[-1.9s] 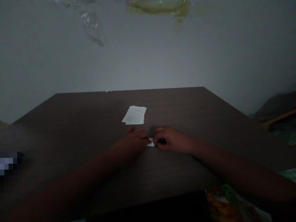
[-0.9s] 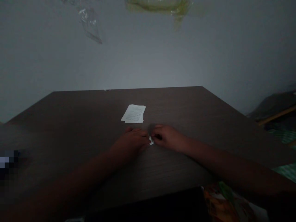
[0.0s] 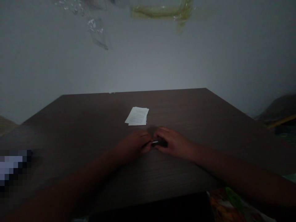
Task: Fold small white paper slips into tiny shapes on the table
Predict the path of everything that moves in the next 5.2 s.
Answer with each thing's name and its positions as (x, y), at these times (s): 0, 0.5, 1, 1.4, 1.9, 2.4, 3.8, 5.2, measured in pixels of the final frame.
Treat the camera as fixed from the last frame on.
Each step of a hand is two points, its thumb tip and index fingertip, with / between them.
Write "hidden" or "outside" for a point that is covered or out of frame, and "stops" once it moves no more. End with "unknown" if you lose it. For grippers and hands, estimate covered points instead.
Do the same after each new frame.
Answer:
small folded white paper boat: (154, 142) (154, 140) (154, 143) (154, 141) (152, 131) (152, 132) (154, 137) (153, 139)
left hand: (149, 145)/(152, 147) (152, 139)/(152, 143) (153, 141)/(152, 146) (151, 138)/(149, 141) (145, 129)/(143, 131) (142, 132)/(144, 131) (151, 138)/(150, 139) (153, 146)/(152, 149)
right hand: (156, 146)/(155, 143) (152, 141)/(156, 141) (152, 142)/(155, 143) (153, 138)/(156, 140) (157, 131)/(161, 130) (159, 135)/(161, 136) (156, 137)/(157, 139) (155, 143)/(156, 146)

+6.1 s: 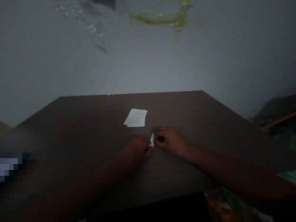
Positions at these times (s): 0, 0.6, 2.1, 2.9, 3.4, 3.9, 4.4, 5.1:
left hand: (149, 149)/(148, 152) (149, 150)/(148, 151) (148, 154)/(152, 148) (147, 151)/(152, 150) (145, 150)/(152, 148) (146, 142)/(149, 143) (146, 143)/(149, 144) (136, 135)/(135, 139)
right hand: (155, 142)/(155, 143) (154, 140)/(155, 142) (153, 153)/(154, 141) (157, 137)/(156, 138) (156, 135)/(154, 136) (151, 141)/(153, 144) (151, 141)/(153, 145) (156, 138)/(155, 142)

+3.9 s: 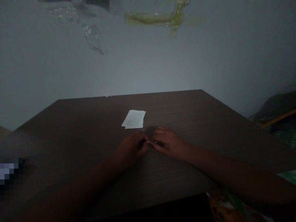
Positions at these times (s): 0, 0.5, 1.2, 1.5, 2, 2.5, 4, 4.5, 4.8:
small folded white paper boat: (149, 142) (147, 141) (150, 136) (149, 141) (148, 143) (151, 139) hidden (152, 139) (153, 135)
left hand: (145, 143)/(147, 144) (144, 144)/(147, 146) (134, 136)/(133, 140) (143, 142)/(145, 142) (144, 144)/(144, 149) (145, 143)/(149, 144) (150, 144)/(151, 144) (146, 140)/(147, 142) (142, 139)/(144, 141)
right hand: (149, 142)/(152, 145) (149, 142)/(151, 146) (154, 139)/(153, 143) (152, 141)/(154, 147) (155, 145)/(153, 152) (154, 141)/(154, 146) (154, 145)/(154, 148) (154, 140)/(152, 141) (156, 135)/(154, 138)

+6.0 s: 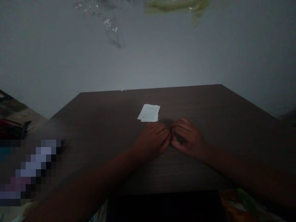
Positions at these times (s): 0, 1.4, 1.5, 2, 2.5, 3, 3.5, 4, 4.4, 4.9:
left hand: (169, 135)/(168, 138) (166, 134)/(164, 135) (166, 134)/(164, 136) (169, 136)/(166, 137) (168, 135)/(166, 135) (169, 136)/(166, 135) (170, 136)/(167, 137) (160, 128)/(159, 133) (161, 127)/(161, 125) (159, 127)/(155, 121)
right hand: (172, 135)/(171, 138) (175, 129)/(174, 131) (173, 130)/(171, 131) (170, 134)/(168, 136) (173, 131)/(170, 130) (171, 134)/(169, 137) (171, 133)/(169, 137) (178, 125)/(177, 126) (167, 136)/(166, 124) (168, 133)/(170, 132)

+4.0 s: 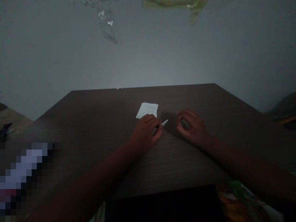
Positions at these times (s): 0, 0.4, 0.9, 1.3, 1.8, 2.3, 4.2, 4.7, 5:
small folded white paper boat: (163, 124) (166, 128) (165, 124) (166, 125) (169, 114) (167, 115) (169, 109) stops
left hand: (161, 126)/(160, 131) (161, 126)/(160, 123) (158, 125)/(155, 119) (157, 128)/(157, 126) (148, 123)/(150, 116) (145, 120)/(144, 115) unknown
right hand: (178, 123)/(177, 124) (167, 134)/(167, 122) (168, 131)/(170, 131) (170, 125)/(171, 126) (173, 117)/(171, 117) (172, 122)/(167, 113) (158, 129)/(160, 115) (156, 137)/(150, 126) (155, 137)/(149, 125)

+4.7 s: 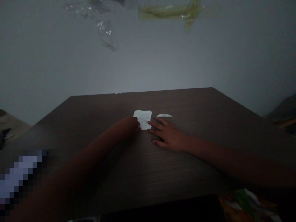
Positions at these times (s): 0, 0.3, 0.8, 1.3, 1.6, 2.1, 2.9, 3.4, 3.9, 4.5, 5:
stack of white paper slips: (142, 120) (142, 120) (142, 120) (142, 121) (141, 121) (141, 120) (140, 120) (141, 123) (138, 123) (137, 120) (134, 120)
left hand: (140, 128)/(137, 130) (139, 128)/(137, 130) (139, 129)/(138, 127) (142, 128)/(143, 126) (141, 129)/(142, 126) (141, 129)/(141, 127) (141, 126)/(141, 129) (145, 128)/(141, 131) (144, 126)/(135, 128) (136, 119)/(138, 120) (159, 140)/(155, 141)
right hand: (152, 143)/(147, 132) (152, 143)/(145, 131) (152, 142)/(146, 129) (153, 140)/(146, 129) (153, 140)/(146, 130) (153, 140)/(146, 130) (153, 138)/(147, 130) (153, 139)/(146, 128) (154, 138)/(146, 130) (153, 137)/(145, 127) (158, 134)/(153, 135)

